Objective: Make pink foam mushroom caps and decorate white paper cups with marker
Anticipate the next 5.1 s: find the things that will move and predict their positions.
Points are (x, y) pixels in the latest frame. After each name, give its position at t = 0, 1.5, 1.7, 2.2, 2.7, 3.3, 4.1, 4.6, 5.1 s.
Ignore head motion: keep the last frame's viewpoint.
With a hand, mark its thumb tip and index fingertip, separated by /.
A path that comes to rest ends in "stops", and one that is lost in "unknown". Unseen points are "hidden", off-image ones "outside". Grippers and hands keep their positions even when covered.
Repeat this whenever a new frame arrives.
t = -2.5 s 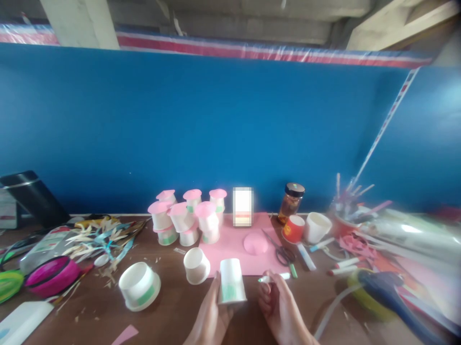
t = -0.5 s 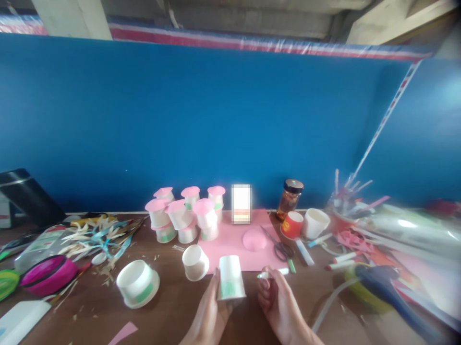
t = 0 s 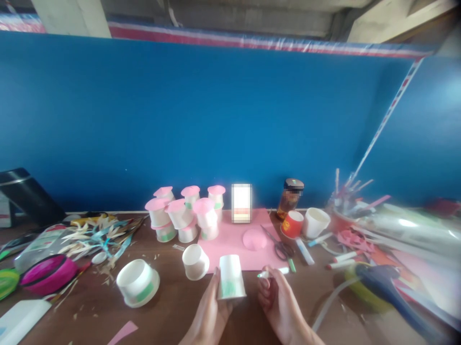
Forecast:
green marker with white barrel: (273, 273) (276, 279) (279, 278) (282, 284) (271, 290) (271, 289) (270, 290) (271, 291) (270, 295)
left hand: (225, 270)/(232, 267) (226, 273)/(236, 270) (225, 272)/(235, 271) (218, 271)/(234, 269) (222, 270)/(239, 273) (221, 272)/(242, 275) (226, 276)/(243, 278) stops
right hand: (267, 265)/(269, 281) (263, 279)/(267, 286) (268, 276)/(270, 284) (267, 283)/(267, 283) (257, 290)/(258, 291) (257, 289)/(257, 290) (256, 291)/(256, 291) (257, 291)/(256, 291) (254, 298)/(254, 299)

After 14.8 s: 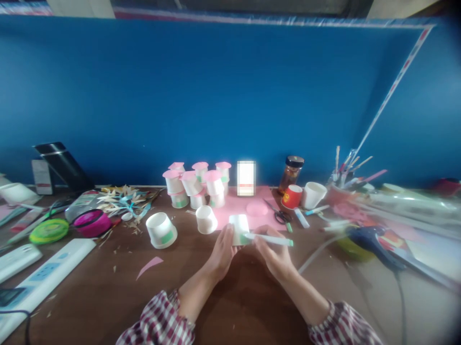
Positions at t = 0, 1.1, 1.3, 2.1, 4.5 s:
right hand: (255, 236)/(255, 240) (257, 235)/(258, 239) (257, 233)/(258, 238) (263, 230)/(261, 232) (255, 234)/(259, 240)

